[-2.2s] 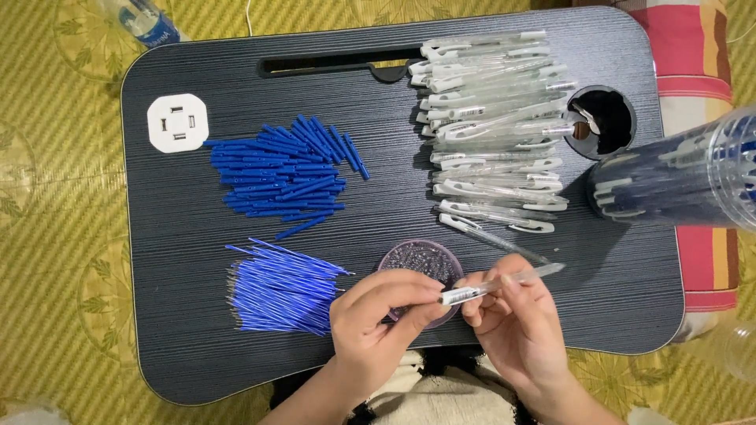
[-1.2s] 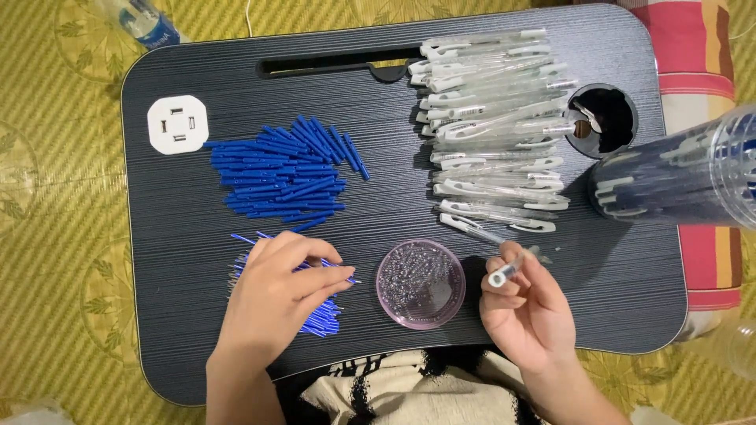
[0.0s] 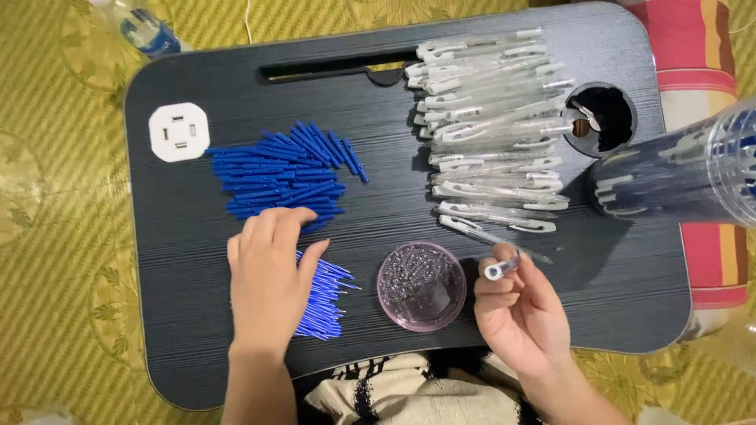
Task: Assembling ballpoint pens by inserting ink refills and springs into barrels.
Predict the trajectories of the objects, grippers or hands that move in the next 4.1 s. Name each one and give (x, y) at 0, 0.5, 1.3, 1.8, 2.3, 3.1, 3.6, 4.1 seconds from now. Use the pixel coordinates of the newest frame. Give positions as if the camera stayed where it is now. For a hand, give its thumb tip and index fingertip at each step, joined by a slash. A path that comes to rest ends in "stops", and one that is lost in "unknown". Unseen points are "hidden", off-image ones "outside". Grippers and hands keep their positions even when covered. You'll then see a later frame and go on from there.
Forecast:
clear pen barrel with white clip: (506, 266) (498, 268) (495, 276) (484, 305) (478, 333) (493, 299) (495, 306) (520, 344)
dark blue plastic pen plunger: (304, 228) (335, 248) (415, 299) (393, 306) (409, 308) (435, 311) (419, 320) hidden
left hand: (327, 243)/(314, 220) (351, 251)/(347, 243) (422, 308)/(420, 287) (416, 307)/(415, 295) (415, 295)/(443, 261) (436, 316)/(436, 300) (430, 327)/(427, 311) (422, 313)/(421, 313)
right hand: (521, 263)/(513, 258) (513, 266)/(502, 262) (507, 270)/(496, 274) (479, 311)/(478, 297) (456, 340)/(457, 334) (504, 286)/(494, 300) (501, 304)/(488, 301) (487, 351)/(497, 337)

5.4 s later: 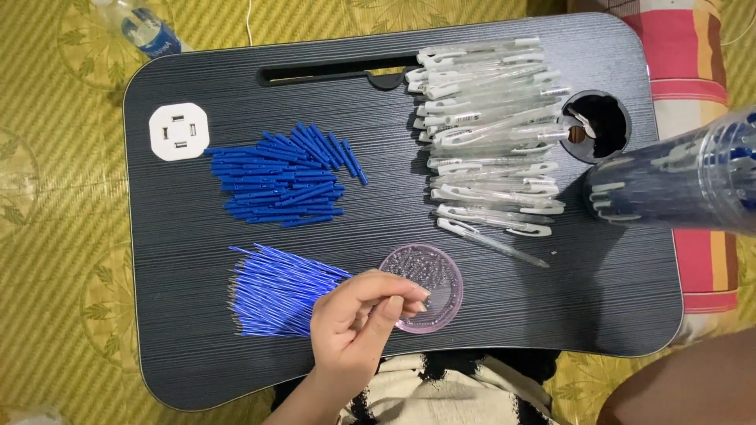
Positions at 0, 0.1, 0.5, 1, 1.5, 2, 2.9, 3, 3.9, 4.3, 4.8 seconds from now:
clear pen barrel with white clip: (491, 243) (491, 243) (491, 243) (491, 243) (488, 244) (552, 262) (539, 267) (539, 268) (488, 285) (480, 282) (535, 265)
left hand: (402, 302)/(413, 294) (399, 299)/(412, 290) (401, 300)/(412, 289) (393, 298)/(403, 286) (407, 299)/(413, 289) (428, 311)/(425, 303) (452, 319)/(444, 316) (453, 318)/(442, 315) (434, 302)/(432, 287) (432, 320)/(436, 289) (224, 256)/(229, 241)

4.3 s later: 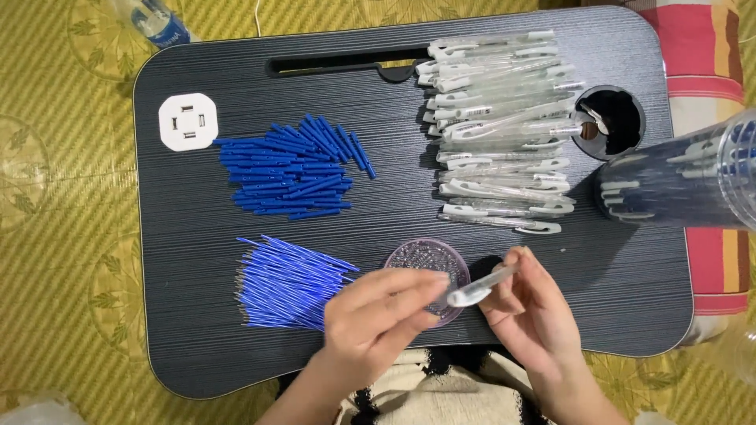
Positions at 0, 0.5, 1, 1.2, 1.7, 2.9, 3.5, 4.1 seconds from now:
clear pen barrel with white clip: (487, 282) (544, 266) (543, 266) (508, 264) (478, 272) (495, 283) (479, 278) (483, 287)
thin blue ink refill: hidden (289, 252) (309, 254) (310, 258) (358, 277) hidden hidden hidden
dark blue plastic pen plunger: hidden hidden hidden hidden hidden hidden (369, 272) (393, 291)
left hand: (437, 319)/(441, 289) (230, 249)/(235, 235) (257, 256)/(251, 246) (252, 264)/(250, 254) (299, 303)/(300, 279) (337, 232)/(332, 215) (359, 272)/(337, 233) (376, 293)/(361, 276)
right hand: (529, 257)/(510, 262) (562, 241)/(554, 249) (563, 241)/(553, 249) (556, 248)/(538, 252) (533, 261)/(517, 263) (529, 257)/(513, 260) (528, 258)/(511, 263) (539, 274)/(522, 277)

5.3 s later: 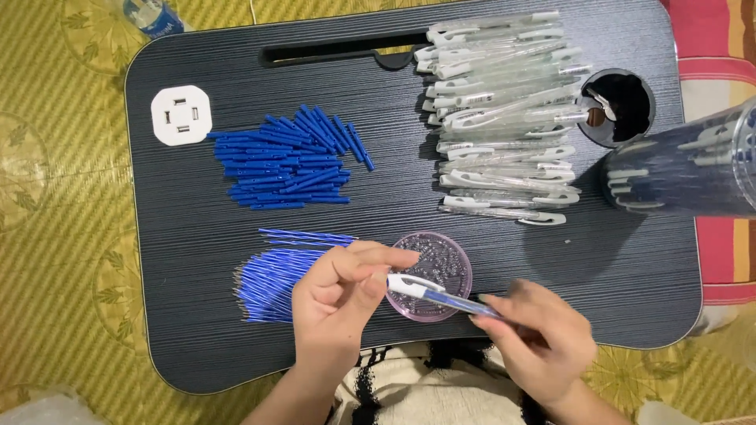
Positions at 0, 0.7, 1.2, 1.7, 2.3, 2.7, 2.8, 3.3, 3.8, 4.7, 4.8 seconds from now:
clear pen barrel with white clip: (509, 213) (509, 213) (509, 213) (509, 213) (585, 234) (581, 246) (580, 258) (533, 272) (516, 260) (512, 260) (509, 259)
thin blue ink refill: hidden hidden hidden hidden hidden hidden hidden hidden hidden (338, 255) (356, 268)
left hand: (384, 280)/(380, 283) (473, 348)/(478, 293) (452, 326)/(462, 300) (424, 301)/(429, 279) (428, 286)/(431, 271) (441, 289)/(431, 285) (441, 295)/(431, 292) (446, 305)/(431, 297) (374, 253)/(365, 237) (372, 262)/(369, 251) (387, 272)/(397, 241)

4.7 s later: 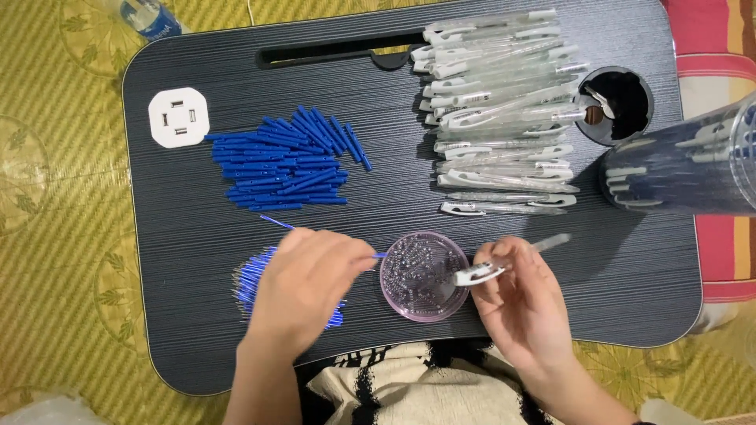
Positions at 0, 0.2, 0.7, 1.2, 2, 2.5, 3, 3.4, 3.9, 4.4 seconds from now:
clear pen barrel with white clip: (512, 260) (509, 259) (487, 264) (485, 267) (513, 268) (516, 267) (526, 259) (522, 279) (532, 289) (492, 334)
thin blue ink refill: (337, 256) (355, 269) (335, 256) (396, 286) hidden hidden hidden hidden hidden hidden
dark blue plastic pen plunger: (358, 146) (358, 146) (358, 146) (358, 146) (358, 146) (383, 169) (396, 206) (444, 288) hidden hidden
left hand: (371, 264)/(368, 252) (386, 273)/(396, 242) (305, 250)/(282, 240) (403, 289)/(392, 277) (386, 199)/(361, 154) (388, 196)/(379, 144) (399, 213)/(412, 191) (435, 292)/(449, 275) (441, 308)/(453, 291) (417, 287)/(441, 257)
right hand: (517, 252)/(498, 254) (514, 255)/(496, 255) (499, 258)/(480, 256) (501, 260)/(477, 259) (531, 251)/(512, 252) (536, 249)/(517, 250) (535, 250)/(515, 247) (529, 268)/(505, 264) (525, 274)/(503, 274) (470, 330)/(461, 319)

